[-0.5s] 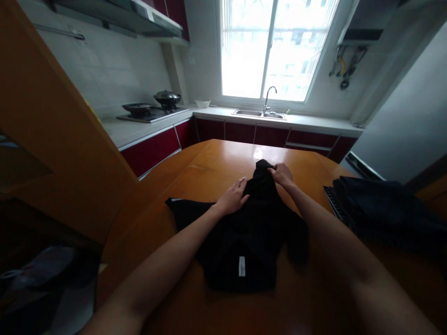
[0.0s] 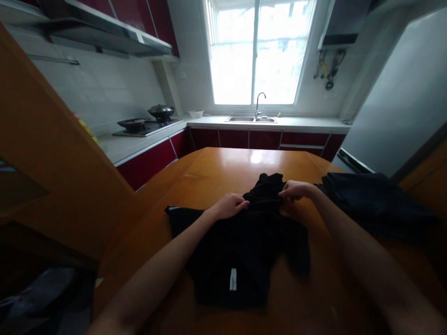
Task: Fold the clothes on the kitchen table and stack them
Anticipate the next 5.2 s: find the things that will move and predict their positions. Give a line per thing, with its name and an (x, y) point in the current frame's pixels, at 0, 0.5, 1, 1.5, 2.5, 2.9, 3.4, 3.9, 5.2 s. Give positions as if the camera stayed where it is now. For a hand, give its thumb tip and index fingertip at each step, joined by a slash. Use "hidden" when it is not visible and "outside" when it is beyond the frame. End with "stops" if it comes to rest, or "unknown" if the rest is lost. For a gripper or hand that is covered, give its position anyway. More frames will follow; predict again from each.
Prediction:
black polo shirt with striped sleeve: (244, 236) (242, 236) (242, 232) (245, 233) (243, 223) (243, 220) (254, 233) (263, 236) (263, 233)
left hand: (248, 203)/(245, 211) (256, 186)/(257, 183) (247, 167)/(247, 170) (254, 180)/(254, 175) (231, 166)/(232, 162) (195, 215)/(199, 209) (177, 240)/(181, 232) (167, 244)/(165, 245) (185, 220)/(184, 217)
right hand: (281, 195)/(286, 196) (281, 186)/(280, 184) (288, 176)/(287, 177) (298, 179)/(300, 174) (281, 172)/(282, 165) (293, 230)/(291, 225) (347, 249)/(335, 246) (342, 249)/(339, 250) (345, 255)/(336, 249)

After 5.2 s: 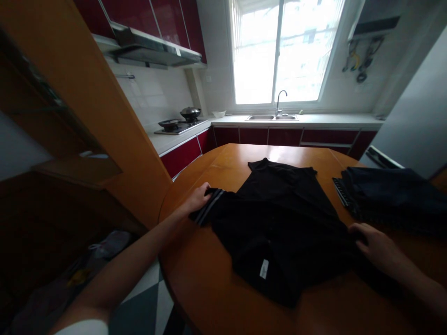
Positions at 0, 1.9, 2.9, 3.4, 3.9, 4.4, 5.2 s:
black polo shirt with striped sleeve: (278, 213) (270, 226) (266, 219) (266, 216) (267, 213) stops
left hand: (214, 197)/(214, 195) (244, 152)/(243, 150) (260, 164)/(259, 161) unknown

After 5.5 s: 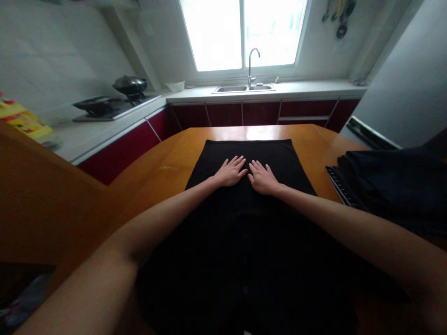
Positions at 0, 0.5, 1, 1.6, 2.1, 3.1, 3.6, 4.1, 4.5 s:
black polo shirt with striped sleeve: (247, 212) (247, 215) (250, 227) (251, 246) (251, 234) (252, 238) (258, 253) (253, 235) (253, 235)
left hand: (247, 171)/(247, 161) (231, 192)/(234, 177) (244, 323)/(265, 284) outside (112, 308)/(135, 279) (126, 315)/(152, 303) outside (227, 223)/(221, 204) (217, 221)/(206, 204)
right hand: (248, 173)/(247, 162) (262, 190)/(262, 177) (290, 277)/(285, 264) outside (390, 281)/(377, 258) (391, 328)/(367, 313) outside (270, 237)/(275, 210) (298, 216)/(310, 199)

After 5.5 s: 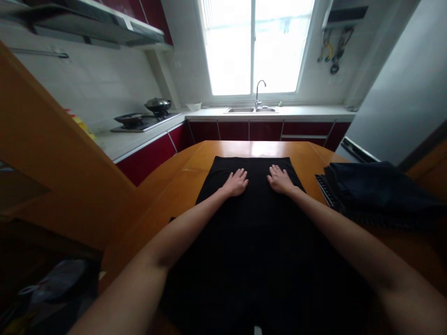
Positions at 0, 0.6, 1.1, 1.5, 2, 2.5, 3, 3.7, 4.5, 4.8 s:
left hand: (247, 181)/(246, 173) (225, 164)/(221, 160) (208, 192)/(208, 188) (181, 223)/(177, 217) (174, 230)/(170, 228) (173, 233)/(176, 226) (188, 222)/(198, 217) (198, 218)/(195, 220) (198, 279)/(209, 248) (183, 310)/(203, 290)
right hand: (268, 177)/(271, 169) (283, 165)/(286, 159) (243, 190)/(243, 178) (199, 258)/(195, 235) (201, 256)/(198, 235) (200, 258)/(193, 241) (212, 223)/(208, 230) (216, 227)/(212, 216) (219, 233)/(210, 222) (217, 233)/(210, 222)

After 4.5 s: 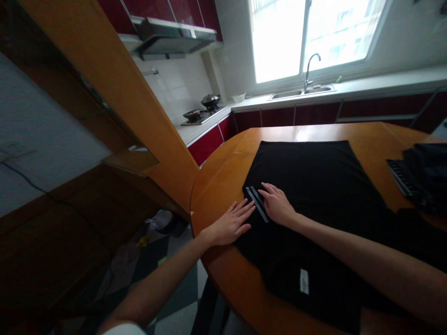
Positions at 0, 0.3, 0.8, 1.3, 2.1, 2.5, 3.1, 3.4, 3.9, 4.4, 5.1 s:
left hand: (251, 226)/(259, 207) (244, 238)/(256, 232) (246, 195)/(251, 186) (249, 234)/(261, 220) (247, 277)/(263, 249) (244, 188)/(250, 186) (247, 178)/(252, 178) (260, 194)/(266, 183) (259, 194)/(266, 183) (257, 189)/(262, 179) (259, 193)/(265, 183)
right hand: (266, 200)/(258, 191) (264, 199)/(258, 191) (264, 199)/(258, 190) (264, 199)/(258, 191) (264, 200)/(258, 191) (265, 200)/(259, 191) (264, 199)/(258, 191) (264, 199)/(260, 188) (249, 228)/(241, 226) (247, 240)/(235, 238) (260, 207)/(257, 194)

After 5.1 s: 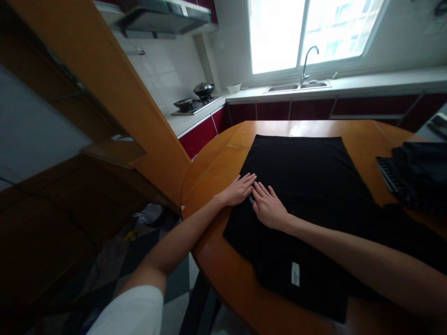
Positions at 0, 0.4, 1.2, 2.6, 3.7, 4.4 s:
black polo shirt with striped sleeve: (299, 191) (299, 191) (299, 191) (286, 189) stops
left hand: (253, 188)/(259, 178) (253, 203)/(257, 185) (239, 207)/(251, 205) (272, 179)/(272, 168) (350, 208)/(363, 211) (337, 208)/(308, 181)
right hand: (254, 202)/(251, 189) (256, 201)/(254, 186) (256, 200)/(253, 186) (402, 218)/(414, 221) (417, 203)/(407, 188) (377, 197)/(370, 191)

